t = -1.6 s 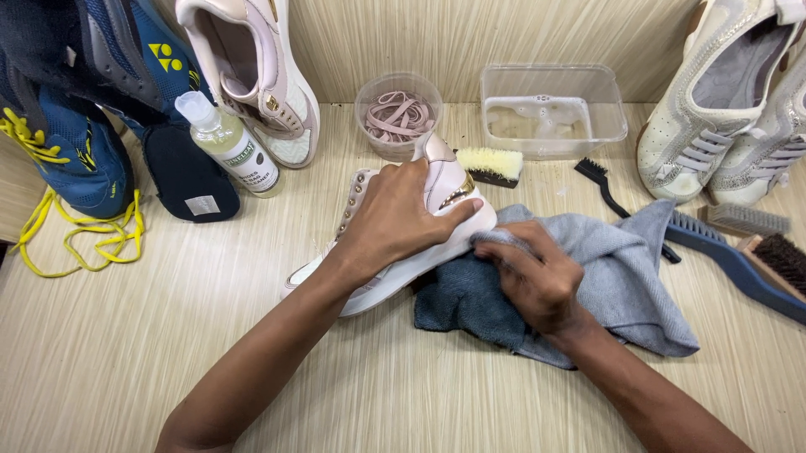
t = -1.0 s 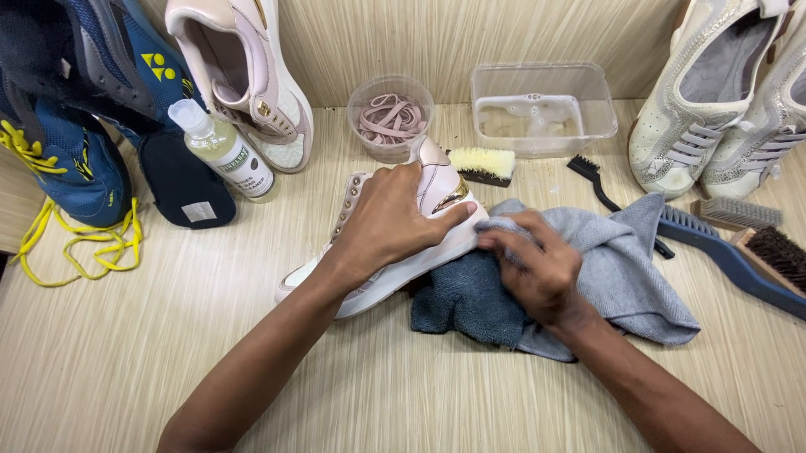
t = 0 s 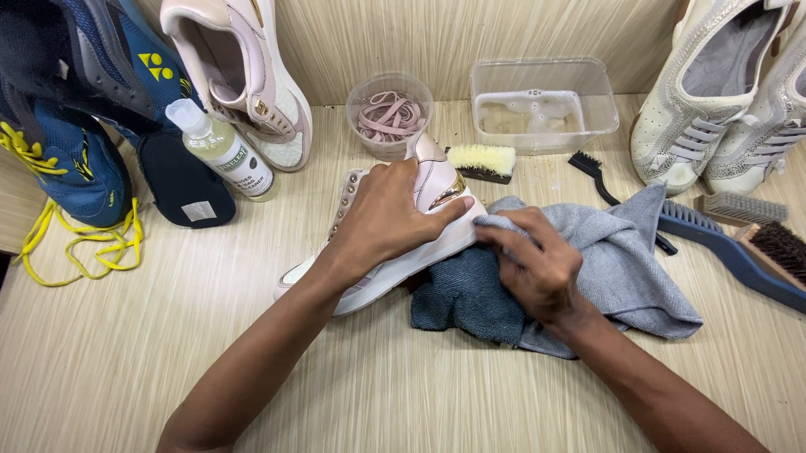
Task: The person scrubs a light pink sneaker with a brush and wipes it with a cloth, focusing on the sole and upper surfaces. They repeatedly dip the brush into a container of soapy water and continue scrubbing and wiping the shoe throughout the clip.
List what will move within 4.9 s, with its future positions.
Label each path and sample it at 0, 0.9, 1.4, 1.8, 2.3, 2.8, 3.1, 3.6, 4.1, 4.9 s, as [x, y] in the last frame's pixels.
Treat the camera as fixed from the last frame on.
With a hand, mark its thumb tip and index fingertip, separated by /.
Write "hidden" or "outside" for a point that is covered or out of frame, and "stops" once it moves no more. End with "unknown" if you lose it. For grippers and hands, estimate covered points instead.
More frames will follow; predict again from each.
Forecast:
light pink and white sneaker: [379, 238] [377, 239] [373, 241] [374, 236] [376, 234] [348, 218] [354, 216] [355, 225] [355, 203] [367, 234]
light gray cloth: [604, 264] [600, 265] [598, 265] [598, 264] [599, 266] [564, 279] stops
dark blue cloth: [466, 294] [466, 294] [466, 294] [466, 294] [466, 294] [444, 290] [469, 260] [469, 266] [439, 283] [443, 311]
left hand: [470, 200]/[418, 200] [469, 203]/[419, 205] [469, 209]/[420, 208] [466, 207]/[417, 210] [451, 192]/[402, 210] [434, 201]/[389, 203] [417, 201]/[374, 209] [433, 213]/[382, 211] [407, 186]/[360, 198] [462, 285]/[429, 170]
right hand: [491, 229]/[478, 234] [478, 234]/[475, 231] [471, 242]/[467, 238] [485, 217]/[485, 213] [519, 200]/[507, 167] [436, 283]/[445, 267] [471, 223]/[483, 225] [450, 286]/[456, 263] [429, 337]/[420, 322] [482, 193]/[502, 163]

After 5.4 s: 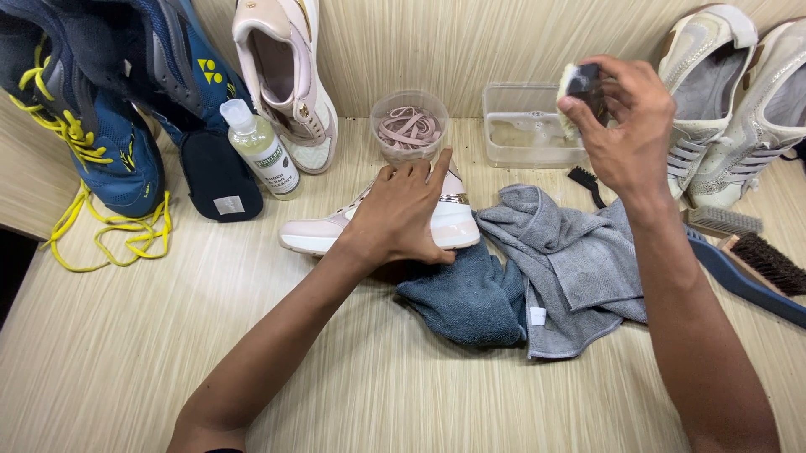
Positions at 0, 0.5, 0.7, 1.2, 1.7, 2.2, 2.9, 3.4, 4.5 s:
wooden brush with pale yellow bristles: [581, 96] [526, 111] [530, 100] [541, 94] [477, 214] [484, 209] [473, 222] [468, 233] [490, 203]
left hand: [455, 267]/[447, 149] [456, 263]/[446, 150] [456, 261]/[445, 150] [459, 260]/[445, 149] [466, 257]/[434, 153] [456, 246]/[421, 148] [447, 243]/[419, 145] [453, 242]/[415, 146] [447, 239]/[407, 136]
right hand: [559, 92]/[580, 64] [514, 139]/[513, 102] [513, 128]/[517, 87] [511, 107]/[527, 71] [473, 229]/[468, 185] [476, 217]/[487, 195] [458, 246]/[461, 207] [450, 251]/[459, 224] [498, 195]/[489, 192]

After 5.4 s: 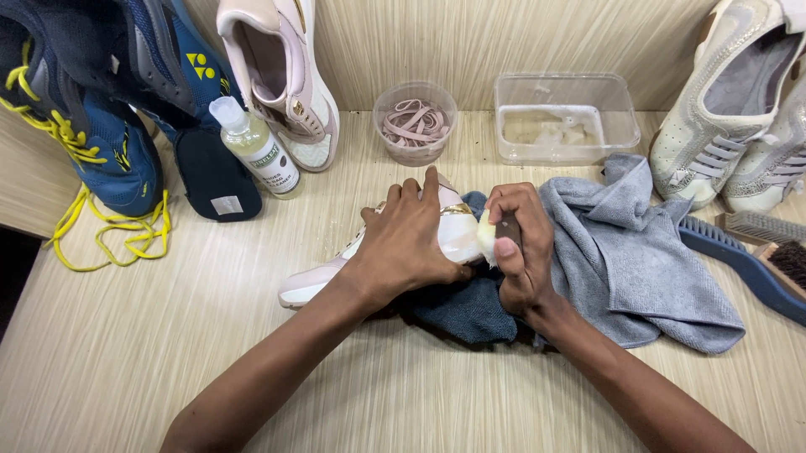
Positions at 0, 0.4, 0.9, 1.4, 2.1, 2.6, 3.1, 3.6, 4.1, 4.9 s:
light pink and white sneaker: [384, 247] [383, 224] stops
wooden brush with pale yellow bristles: [499, 235] [499, 207] [497, 219] [484, 232] [503, 201] [486, 233] [480, 239] [497, 212] [503, 198] [491, 221]
left hand: [473, 277]/[429, 172] [458, 235]/[428, 126] [457, 244]/[436, 129] [454, 238]/[434, 130] [460, 247]/[437, 128] stops
right hand: [499, 238]/[491, 221] [501, 206]/[500, 194] [494, 223]/[495, 205] [462, 259]/[477, 218] [488, 203]/[502, 188] [467, 261]/[482, 231] [462, 265]/[477, 234] [493, 224]/[496, 206] [496, 200]/[503, 190] [479, 235]/[490, 210]

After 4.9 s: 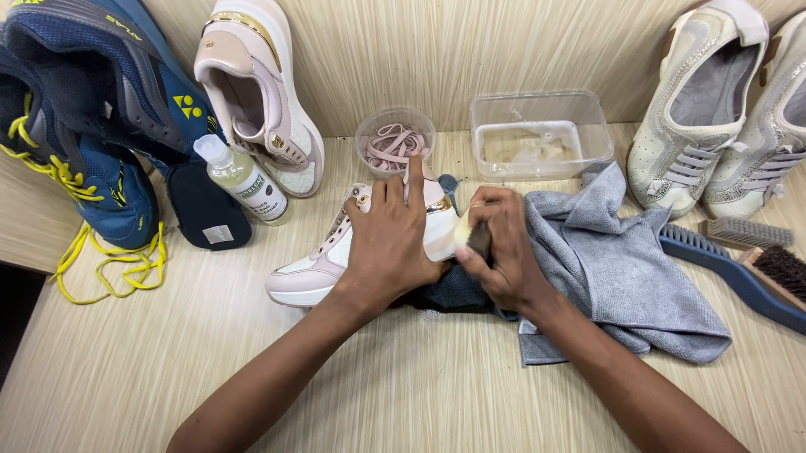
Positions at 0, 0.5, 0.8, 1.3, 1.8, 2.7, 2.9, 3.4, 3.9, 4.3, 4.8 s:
wooden brush with pale yellow bristles: [471, 237] [460, 258] [464, 255] [472, 234] [478, 215] [479, 214] [472, 229] [472, 247] [466, 250] [470, 233] [469, 250]
right hand: [458, 251]/[470, 226] [438, 285]/[438, 244] [446, 283]/[441, 242] [464, 251]/[459, 224] [466, 219]/[468, 203] [467, 222]/[467, 205] [460, 244]/[461, 218] [468, 262]/[459, 236] [458, 270]/[452, 237] [460, 245]/[458, 218] [456, 276]/[450, 225]

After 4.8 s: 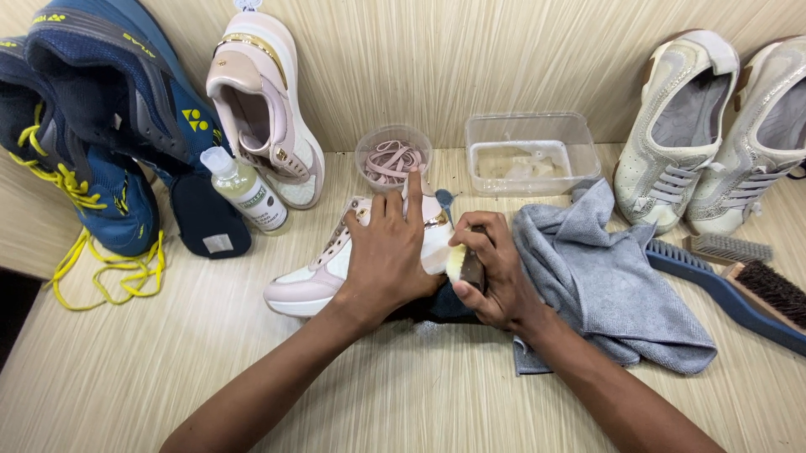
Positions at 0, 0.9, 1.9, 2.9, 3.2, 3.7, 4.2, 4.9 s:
wooden brush with pale yellow bristles: [465, 263] [468, 257] [479, 237] [471, 264] [453, 307] [481, 232] [465, 272] [480, 233]
right hand: [452, 287]/[447, 239] [453, 275]/[458, 248] [467, 248]/[472, 228] [457, 277]/[460, 249] [438, 329]/[434, 292] [469, 240]/[481, 225] [454, 291]/[462, 258] [463, 238]/[485, 223]

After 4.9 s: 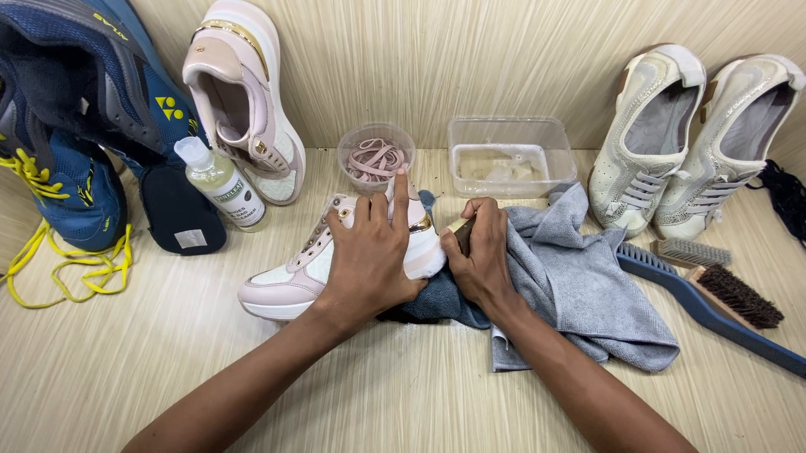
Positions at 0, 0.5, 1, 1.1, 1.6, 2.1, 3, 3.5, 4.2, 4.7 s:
light pink and white sneaker: [345, 259] [345, 259] [347, 258] [349, 256] [347, 257] [346, 257] [349, 256] [344, 258] [351, 248] [319, 233]
wooden brush with pale yellow bristles: [461, 233] [450, 255] [454, 253] [459, 232] [452, 265] [453, 262] [460, 250] [445, 254] [463, 216] [479, 235]
left hand: [418, 280]/[401, 170] [417, 275]/[402, 170] [422, 280]/[403, 171] [421, 280]/[405, 170] [421, 276]/[403, 171] [421, 281]/[403, 170] [424, 279]/[402, 168] [417, 279]/[401, 169] [420, 277]/[391, 164] [372, 253]/[343, 147]
right hand: [444, 237]/[466, 222] [438, 269]/[451, 246] [446, 264]/[460, 242] [452, 236]/[464, 223] [440, 278]/[454, 261] [446, 272]/[459, 255] [459, 252]/[466, 234] [435, 261]/[452, 247] [479, 195]/[476, 199] [423, 317]/[450, 267]

